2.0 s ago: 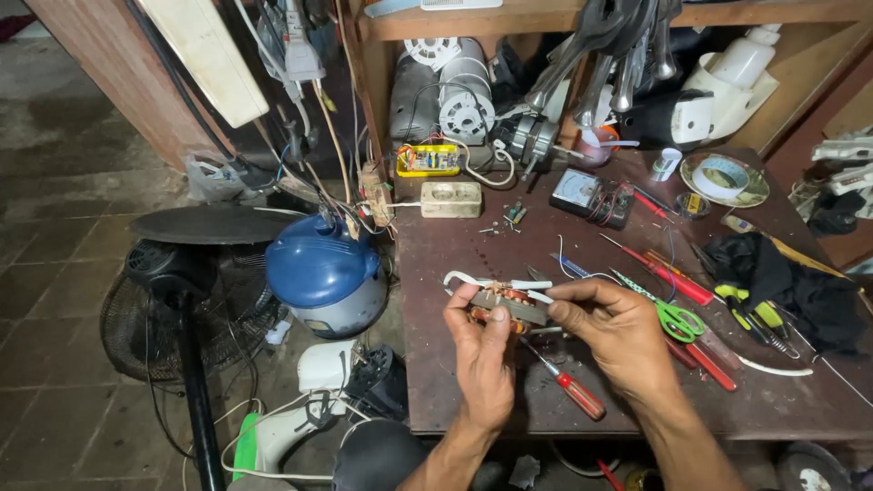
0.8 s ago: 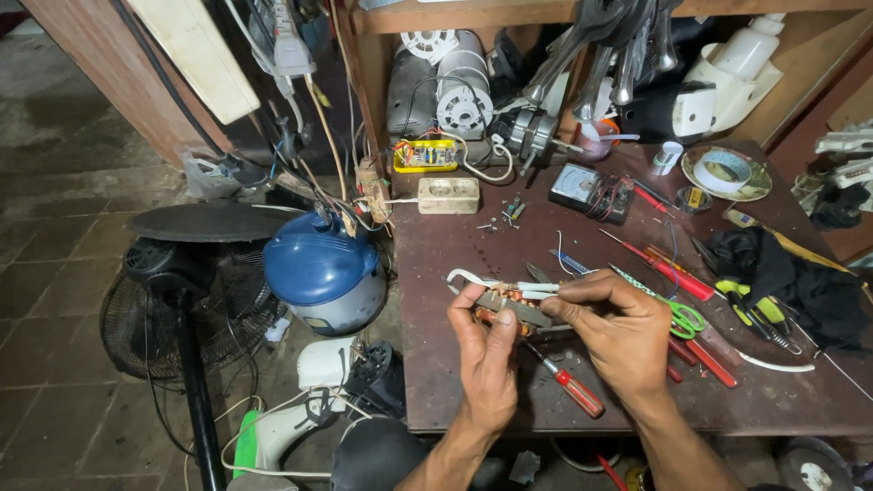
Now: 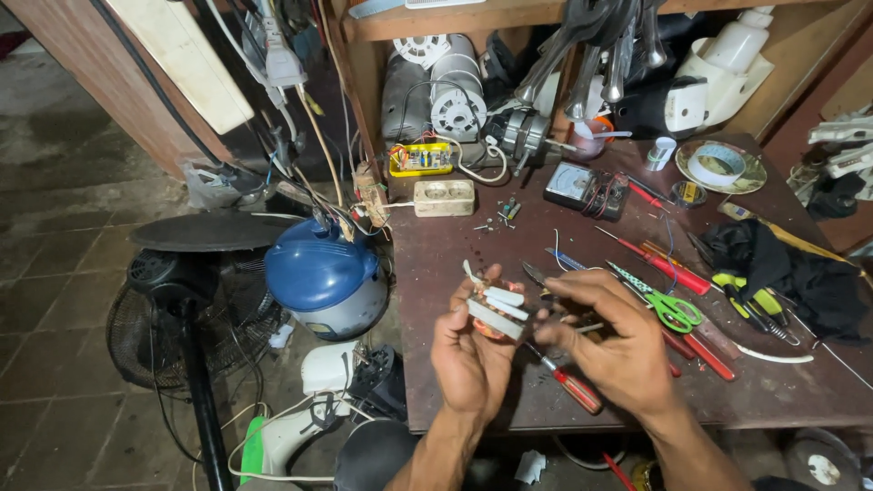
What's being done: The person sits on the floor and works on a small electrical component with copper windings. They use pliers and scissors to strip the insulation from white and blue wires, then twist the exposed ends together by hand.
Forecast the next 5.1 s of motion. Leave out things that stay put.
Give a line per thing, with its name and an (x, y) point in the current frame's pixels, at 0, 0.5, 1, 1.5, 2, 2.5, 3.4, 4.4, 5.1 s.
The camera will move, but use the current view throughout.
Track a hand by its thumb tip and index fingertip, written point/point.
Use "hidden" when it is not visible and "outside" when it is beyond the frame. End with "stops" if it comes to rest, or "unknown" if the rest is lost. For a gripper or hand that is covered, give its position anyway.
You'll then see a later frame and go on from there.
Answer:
motor stator with copper windings: (496, 315) (483, 316) (484, 320) (479, 313) (466, 297) (465, 299) (464, 299) (469, 309) (444, 285)
left hand: (464, 309)/(481, 279) (445, 290)/(481, 282) (450, 289)/(493, 270) (442, 282)/(479, 280) (428, 281)/(474, 271) (432, 286)/(484, 272) (434, 290)/(487, 272) (443, 281)/(490, 285) (337, 267)/(388, 277)
right hand: (539, 336)/(548, 285) (510, 370)/(506, 267) (498, 372)/(496, 249) (483, 366)/(472, 250) (483, 333)/(505, 278) (457, 352)/(468, 309) (466, 339)/(467, 310) (476, 363)/(481, 236) (450, 322)/(455, 240)

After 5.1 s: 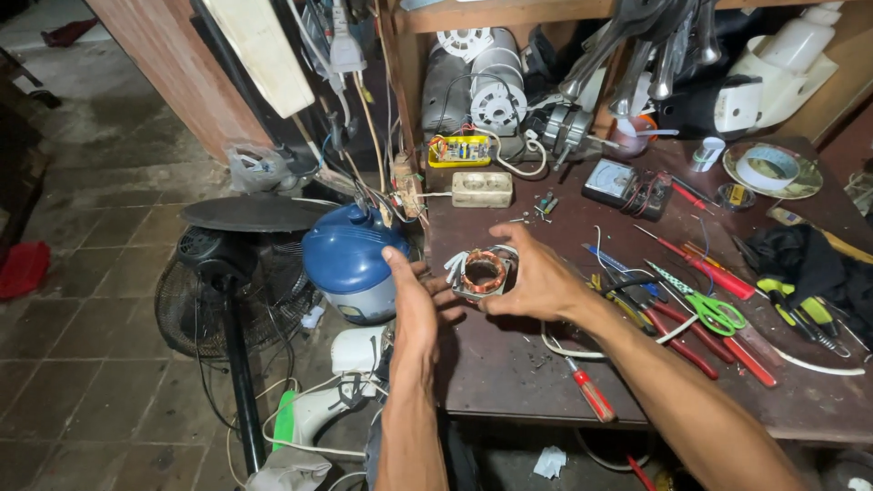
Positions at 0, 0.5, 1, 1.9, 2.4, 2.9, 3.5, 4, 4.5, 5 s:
white cable with colored inner wires: (580, 353) (580, 353) (630, 345) (768, 298) (770, 323) (729, 325) (729, 331) (689, 334) (678, 332) (688, 328)
left hand: (384, 250)/(427, 264) (389, 248)/(423, 271) (453, 264)/(460, 266) (605, 337)/(630, 319) (703, 344)/(708, 341) (691, 340)/(694, 335) (715, 295)/(716, 308) (654, 280)/(652, 290) (648, 275)/(650, 281) (676, 297)/(670, 299)
right hand: (487, 309)/(495, 230) (502, 281)/(512, 220) (682, 310)/(707, 312) (852, 269)/outside (785, 273)/(795, 264) (696, 332)/(697, 318) (689, 344)/(689, 344) (678, 332)/(676, 335) (673, 333)/(673, 329) (679, 325)/(686, 317)

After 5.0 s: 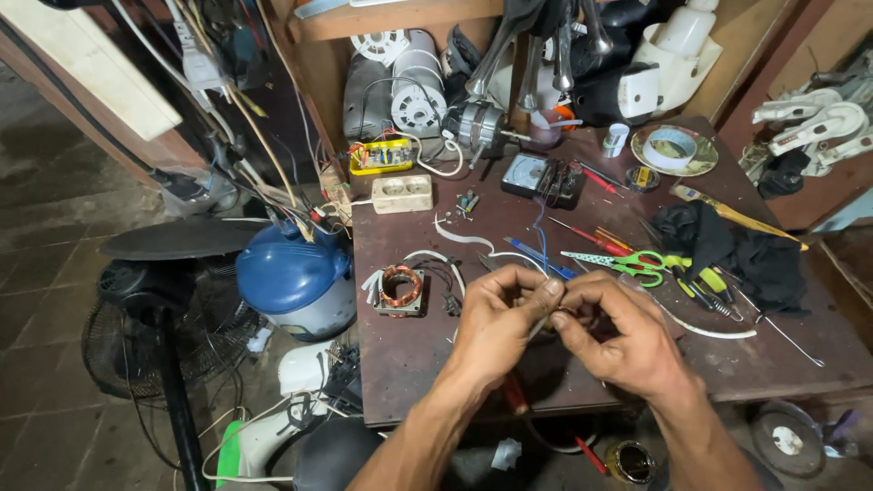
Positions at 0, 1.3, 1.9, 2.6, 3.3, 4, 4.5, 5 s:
white cable with colored inner wires: (543, 316) (533, 300) (554, 281) (477, 246) (486, 242) (479, 235) (514, 261) (514, 257)
blue utility knife: (540, 259) (540, 259) (540, 259) (540, 259) (536, 259) (586, 257) (539, 271) (539, 266)
left hand: (561, 283)/(558, 286) (535, 259)/(537, 265) (564, 300)/(561, 286) (474, 244)/(491, 248) (478, 246)/(500, 246) (480, 249)/(496, 240) (531, 279)/(535, 250) (531, 271)/(536, 250)
right hand: (556, 311)/(563, 302) (584, 299)/(575, 287) (580, 280)/(573, 278) (551, 257)/(548, 260) (552, 263)/(546, 261) (596, 283)/(587, 260) (546, 304)/(533, 263) (544, 292)/(534, 254)

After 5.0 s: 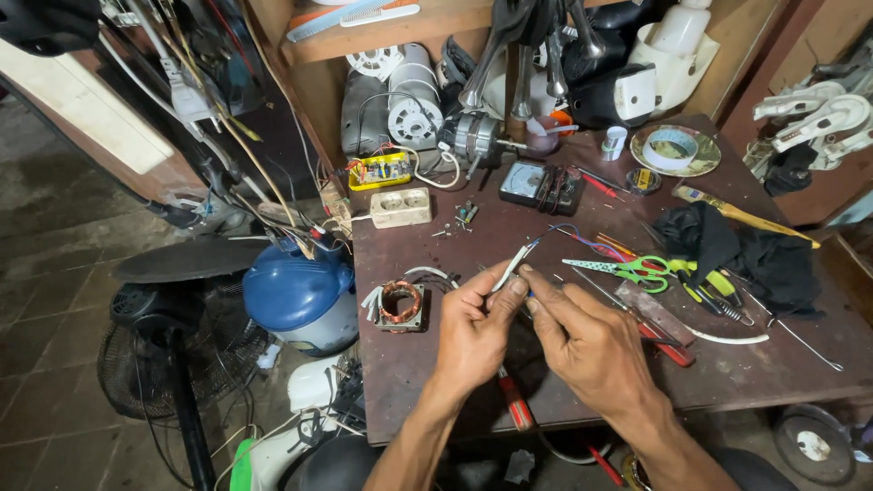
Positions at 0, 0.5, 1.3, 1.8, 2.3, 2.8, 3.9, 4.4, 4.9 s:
white cable with colored inner wires: (507, 271) (503, 271) (498, 281) (479, 273) (548, 286) (549, 294) (459, 295) (431, 297) (431, 291)
blue utility knife: (525, 285) (521, 276) (529, 272) (567, 284) (602, 298) (597, 302) (631, 274) (665, 306) (665, 306)
left hand: (525, 285)/(530, 262) (522, 282)/(521, 258) (520, 279)/(516, 263) (493, 272)/(492, 270) (545, 301)/(554, 285) (543, 301)/(555, 320) (452, 262)/(467, 259) (419, 260)/(428, 265) (421, 258)/(426, 250)
right hand: (539, 306)/(526, 268) (532, 301)/(527, 266) (533, 300)/(529, 263) (555, 295)/(553, 262) (565, 293)/(565, 271) (562, 297)/(564, 296) (624, 287)/(629, 271) (719, 274)/(706, 260) (746, 265)/(803, 233)

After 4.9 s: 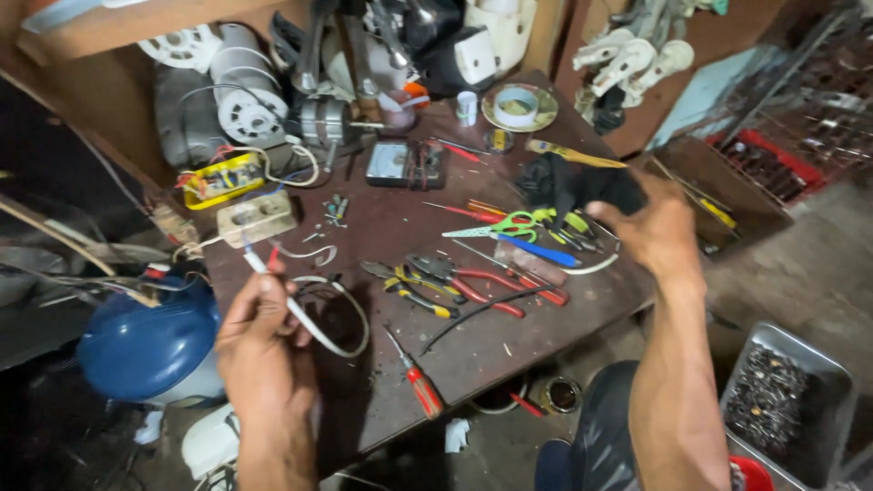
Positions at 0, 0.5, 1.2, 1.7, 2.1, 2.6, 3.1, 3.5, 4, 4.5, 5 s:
white cable with colored inner wires: (297, 311) (301, 314) (291, 319) (288, 331) (309, 339) (330, 316) (340, 281) (327, 286) (349, 277) (357, 276) (360, 284)
black cloth: (580, 184) (644, 154) (560, 198) stops
yellow and black cutting pliers: (413, 286) (413, 286) (413, 286) (413, 286) (413, 286) (413, 286) (396, 289) (431, 247) (416, 309) stops
left hand: (275, 279)/(281, 267) (271, 278)/(277, 272) (260, 280)/(268, 273) (256, 293)/(260, 285) (292, 305)/(296, 299) (321, 293)/(331, 291) (347, 288)/(356, 293) (329, 288)/(342, 293) (357, 292)/(363, 296) (362, 290)/(369, 294) (367, 292)/(375, 297)
right hand: (590, 205)/(625, 167) (719, 112)/(705, 115) (628, 163)/(626, 156) (647, 295)/(647, 289) (626, 364)/(615, 351) (494, 287)/(484, 281) (414, 307)/(405, 282) (440, 265)/(426, 245) (418, 331)/(403, 268) (417, 325)/(403, 262) (418, 326)/(405, 277)

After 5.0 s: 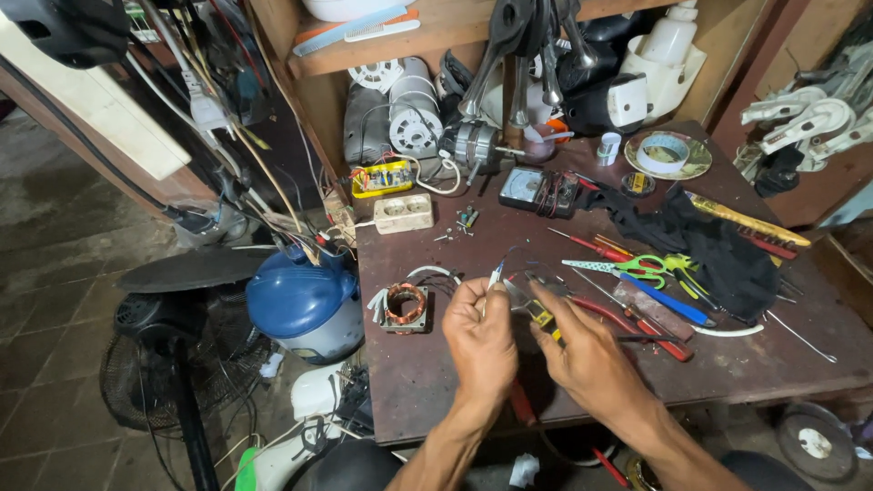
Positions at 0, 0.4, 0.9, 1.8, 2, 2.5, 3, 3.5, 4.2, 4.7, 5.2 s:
white cable with colored inner wires: (494, 280) (488, 285) (487, 274) (465, 278) (475, 279) (491, 285) (525, 297) (603, 393) (601, 428) (544, 392) (549, 396)
yellow and black cutting pliers: (540, 315) (544, 309) (634, 264) (605, 275) (650, 257) (602, 295) stops
left hand: (498, 288)/(504, 294) (496, 284)/(501, 290) (490, 280)/(497, 291) (467, 285)/(474, 292) (479, 290)/(485, 294) (493, 295)/(498, 305) (527, 311)/(527, 325) (608, 334)/(616, 314) (605, 329)/(614, 337) (523, 279)/(537, 270) (520, 284)/(519, 270)
right hand: (536, 331)/(533, 284) (533, 320)/(535, 275) (617, 277)/(633, 250) (594, 287)/(609, 266) (611, 258)/(615, 244) (573, 308)/(611, 280) (610, 266)/(605, 256) (652, 320)/(620, 310) (626, 314)/(615, 320) (672, 256)/(658, 242) (656, 278)/(648, 263)

